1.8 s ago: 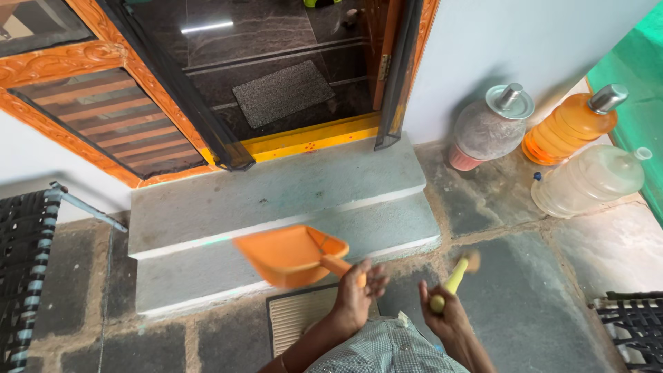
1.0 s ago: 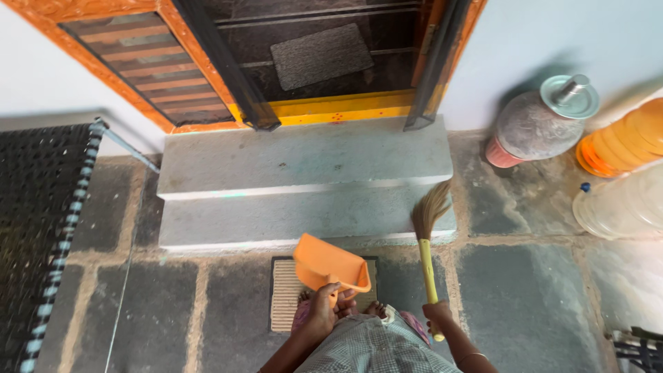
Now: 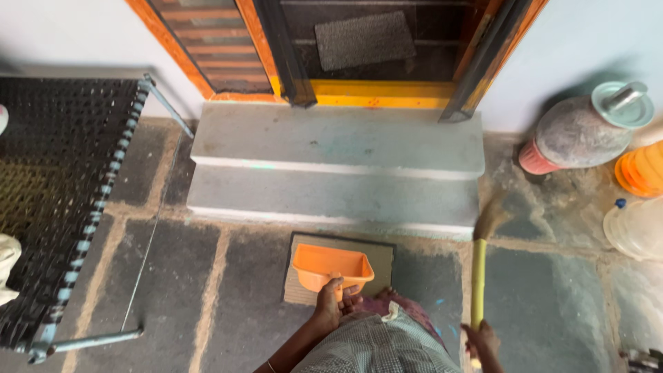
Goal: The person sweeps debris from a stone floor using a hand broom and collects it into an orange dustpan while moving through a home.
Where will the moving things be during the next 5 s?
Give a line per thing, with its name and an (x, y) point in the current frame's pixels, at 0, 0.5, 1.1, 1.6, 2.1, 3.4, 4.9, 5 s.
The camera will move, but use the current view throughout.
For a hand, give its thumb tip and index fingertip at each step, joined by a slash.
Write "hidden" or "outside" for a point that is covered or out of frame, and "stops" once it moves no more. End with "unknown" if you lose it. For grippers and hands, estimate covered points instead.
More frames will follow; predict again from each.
orange plastic dustpan: (331, 268) (296, 317) (288, 299) (294, 250) (306, 220) (305, 209) (239, 238) (230, 233)
yellow-handled grass broom: (480, 259) (338, 291) (416, 250) (304, 201) (448, 157) (373, 147) (243, 146) (234, 139)
left hand: (340, 278)/(349, 284) (303, 328)/(313, 327) (295, 309)/(311, 311) (304, 258)/(314, 261) (315, 227)/(322, 234) (315, 216)/(325, 222) (244, 239)/(260, 240) (237, 236)/(250, 237)
right hand: (459, 317)/(474, 316) (376, 341)/(375, 322) (405, 301)/(413, 297) (369, 238)/(356, 216) (421, 203)/(433, 198) (383, 198)/(387, 187) (288, 176)/(281, 159) (290, 168)/(280, 150)

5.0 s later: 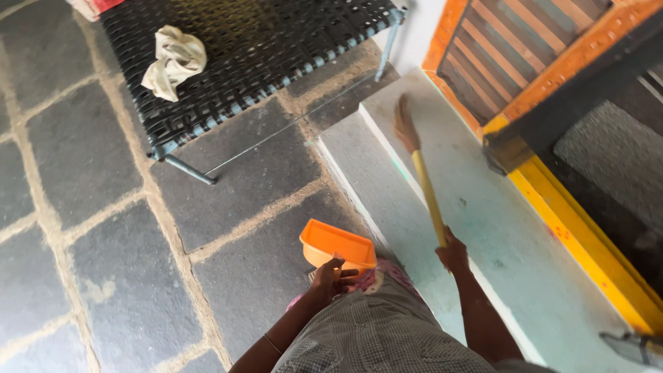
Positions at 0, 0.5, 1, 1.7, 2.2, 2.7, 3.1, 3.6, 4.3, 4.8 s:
orange plastic dustpan: (337, 247) (359, 234) (360, 233) (359, 238) (360, 238) (340, 239) (336, 256) (327, 268) (326, 279) (315, 275)
yellow-handled grass broom: (422, 169) (432, 151) (420, 166) (413, 199) (427, 204) (360, 199) (380, 214) (366, 201) (338, 192) (345, 255)
left hand: (340, 261)/(346, 264) (361, 248)/(370, 251) (369, 248)/(381, 252) (372, 250)/(385, 253) (374, 251)/(385, 254) (359, 250)/(363, 253) (351, 260)/(362, 264) (344, 273)/(355, 275) (343, 279)/(355, 281) (334, 273)/(345, 275)
right hand: (437, 248)/(446, 221) (459, 211)/(458, 181) (444, 225)/(445, 199) (448, 262)/(446, 228) (457, 263)/(458, 240) (429, 251)/(420, 225) (429, 251)/(417, 236) (414, 243)/(404, 222) (401, 242)/(396, 219) (396, 259)/(384, 248)

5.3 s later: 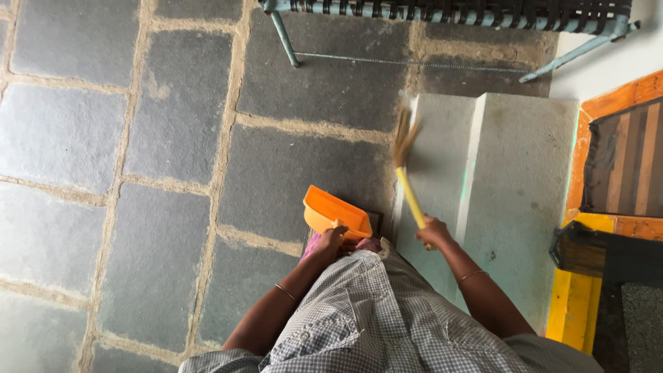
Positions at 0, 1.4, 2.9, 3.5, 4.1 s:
orange plastic dustpan: (336, 214) (328, 124) (381, 62) (395, 58) (358, 68)
yellow-handled grass broom: (404, 180) (400, 82) (388, 48) (515, 15) (494, 18)
left hand: (346, 227)/(355, 240) (338, 132)/(339, 142) (388, 74)/(392, 88) (400, 72)/(405, 87) (365, 80)/(369, 90)
right hand: (416, 235)/(419, 211) (420, 145)/(426, 138) (448, 82)/(448, 75) (541, 101)/(555, 83) (476, 38)/(479, 44)

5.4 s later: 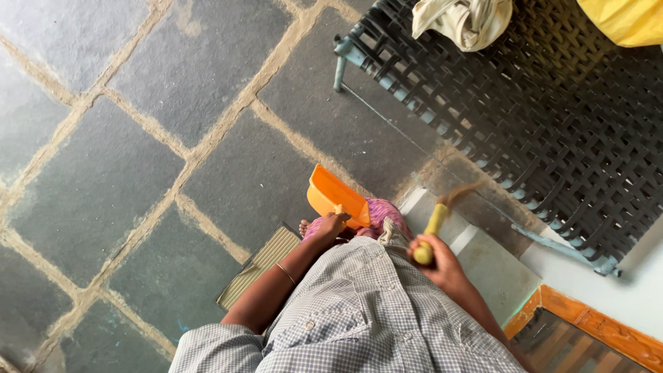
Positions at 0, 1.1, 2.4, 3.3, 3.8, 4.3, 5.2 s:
orange plastic dustpan: (337, 199) (265, 225) (293, 264) (302, 283) (310, 314) (312, 348) (280, 371)
yellow-handled grass broom: (438, 214) (279, 194) (243, 117) (255, 136) (295, 288) (244, 222) (191, 255)
left hand: (346, 214)/(348, 221) (278, 233)/(288, 238) (309, 252)/(321, 249) (308, 274)/(323, 266) (310, 302)/(324, 297) (323, 340)/(337, 333) (284, 362)/(297, 354)
right hand: (422, 238)/(423, 240) (312, 216)/(316, 219) (318, 135)/(304, 116) (307, 146)/(307, 135) (328, 230)/(317, 223) (283, 223)/(288, 214) (219, 249)/(227, 238)

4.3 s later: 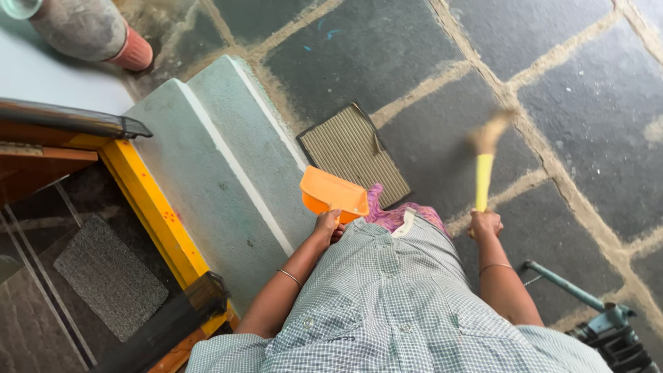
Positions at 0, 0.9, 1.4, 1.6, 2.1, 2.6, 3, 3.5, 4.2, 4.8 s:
orange plastic dustpan: (334, 194) (321, 156) (321, 123) (319, 122) (276, 86) (252, 81) (237, 85) (217, 29) outside (180, 3)
yellow-handled grass broom: (485, 165) (466, 98) (341, 58) (327, 103) (448, 6) (268, 64) outside outside outside outside
left hand: (339, 207)/(341, 223) (328, 163)/(334, 180) (330, 130)/(338, 144) (325, 124)/(332, 138) (285, 98)/(293, 111) (263, 86)/(268, 99) (244, 90)/(252, 102) (230, 37)/(237, 47) (216, 3)/(226, 12) (187, 13)/(195, 22)
right hand: (471, 205)/(475, 210) (465, 131)/(471, 140) (405, 113)/(407, 96) (379, 111)/(377, 103) (431, 45)/(445, 52) (323, 74)/(326, 66) (371, 21)/(382, 30) (298, 3)/outside outside outside

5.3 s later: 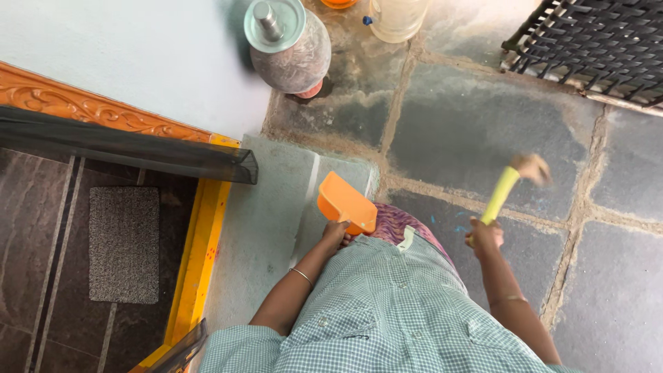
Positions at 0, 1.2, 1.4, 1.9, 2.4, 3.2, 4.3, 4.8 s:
orange plastic dustpan: (346, 204) (334, 194) (339, 177) (345, 163) (374, 119) (346, 51) outside outside
yellow-handled grass broom: (506, 181) (464, 164) (427, 117) (334, 97) (517, 74) (383, 3) outside outside
left hand: (349, 220)/(349, 230) (337, 204)/(336, 218) (342, 189)/(341, 204) (347, 174)/(349, 184) (376, 123)/(379, 138) (346, 57)/(347, 71) outside outside
right hand: (472, 217)/(480, 222) (461, 197)/(459, 201) (418, 182)/(423, 184) (371, 129)/(376, 122) (510, 94)/(508, 101) (425, 22)/(418, 16) outside outside

